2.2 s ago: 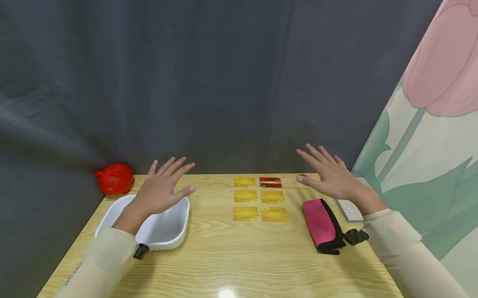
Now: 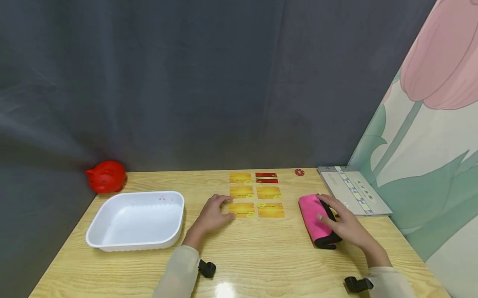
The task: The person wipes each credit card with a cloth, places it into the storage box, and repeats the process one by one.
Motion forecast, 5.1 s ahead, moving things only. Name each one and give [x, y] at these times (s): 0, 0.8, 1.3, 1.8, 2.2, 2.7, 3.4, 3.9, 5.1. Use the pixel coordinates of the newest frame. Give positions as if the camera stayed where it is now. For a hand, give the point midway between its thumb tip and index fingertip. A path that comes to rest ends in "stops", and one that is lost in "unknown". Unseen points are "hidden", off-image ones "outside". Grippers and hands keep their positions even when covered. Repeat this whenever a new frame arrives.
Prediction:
pink cloth with black edge: [318, 219] [317, 219] [315, 219] [314, 219] [314, 219] [312, 211] [293, 196] [272, 201] [281, 199]
yellow credit card: [242, 209] [242, 209] [241, 208] [241, 208] [241, 208] [243, 199] [242, 189] [246, 189] [251, 190]
left hand: [240, 207] [240, 208] [240, 209] [239, 210] [239, 207] [240, 200] [239, 189] [244, 189] [246, 189]
right hand: [322, 205] [315, 211] [313, 210] [312, 210] [313, 209] [312, 199] [295, 185] [274, 192] [282, 188]

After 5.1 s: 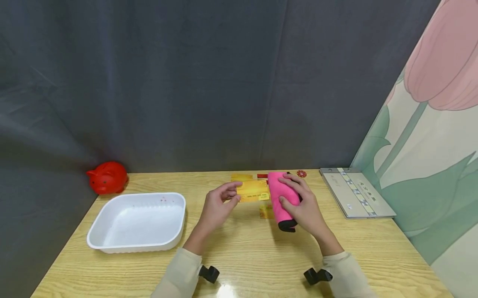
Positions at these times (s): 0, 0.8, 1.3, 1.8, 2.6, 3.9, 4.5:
pink cloth with black edge: [284, 200] [280, 189] [281, 190] [279, 190] [278, 191] [257, 201] [272, 194]
yellow credit card: [253, 191] [242, 184] [242, 186] [241, 185] [247, 187] hidden [250, 187]
left hand: [248, 191] [236, 184] [235, 186] [234, 184] [240, 185] [246, 185] [244, 185]
right hand: [284, 190] [281, 177] [281, 178] [281, 179] [278, 181] [256, 192] [273, 184]

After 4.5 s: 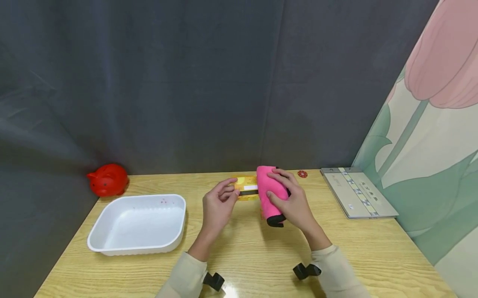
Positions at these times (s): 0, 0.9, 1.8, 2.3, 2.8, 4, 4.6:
pink cloth with black edge: [273, 195] [283, 189] [282, 190] [281, 191] [281, 191] [279, 192] [287, 189]
yellow credit card: [250, 188] [192, 174] [139, 202] [150, 217] [155, 222] [164, 220] [164, 220]
left hand: [244, 186] [183, 176] [131, 200] [144, 212] [150, 214] [151, 215] [179, 201]
right hand: [273, 185] [284, 176] [284, 178] [283, 178] [283, 179] [281, 180] [289, 175]

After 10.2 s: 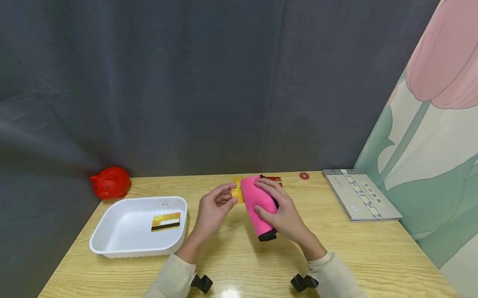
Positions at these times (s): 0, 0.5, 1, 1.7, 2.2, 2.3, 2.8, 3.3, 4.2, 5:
pink cloth with black edge: [260, 206] [255, 209] [275, 197] [283, 193] stops
yellow credit card: [239, 193] [235, 193] [248, 192] [247, 192] [249, 200] [249, 200] [242, 196] [240, 196] [234, 190] [235, 187]
left hand: [242, 192] [242, 191] [243, 193] [241, 193] [244, 198] [243, 199] [235, 195] [233, 193] [225, 186] [230, 189]
right hand: [259, 196] [255, 199] [276, 186] [284, 181] stops

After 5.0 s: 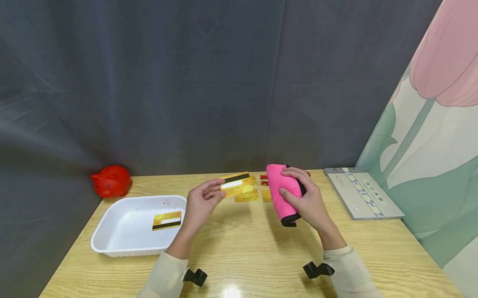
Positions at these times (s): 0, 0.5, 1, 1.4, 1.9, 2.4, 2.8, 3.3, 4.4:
pink cloth with black edge: [285, 194] [272, 201] [259, 209] [255, 211] [269, 202] [280, 197] stops
yellow credit card: [236, 185] [242, 191] [238, 194] [235, 195] [246, 194] [241, 189] [212, 182] [156, 198] [168, 216]
left hand: [231, 187] [238, 193] [242, 194] [242, 194] [243, 196] [235, 191] [205, 186] [150, 201] [163, 214]
right hand: [286, 182] [273, 190] [259, 201] [256, 202] [269, 193] [280, 186] stops

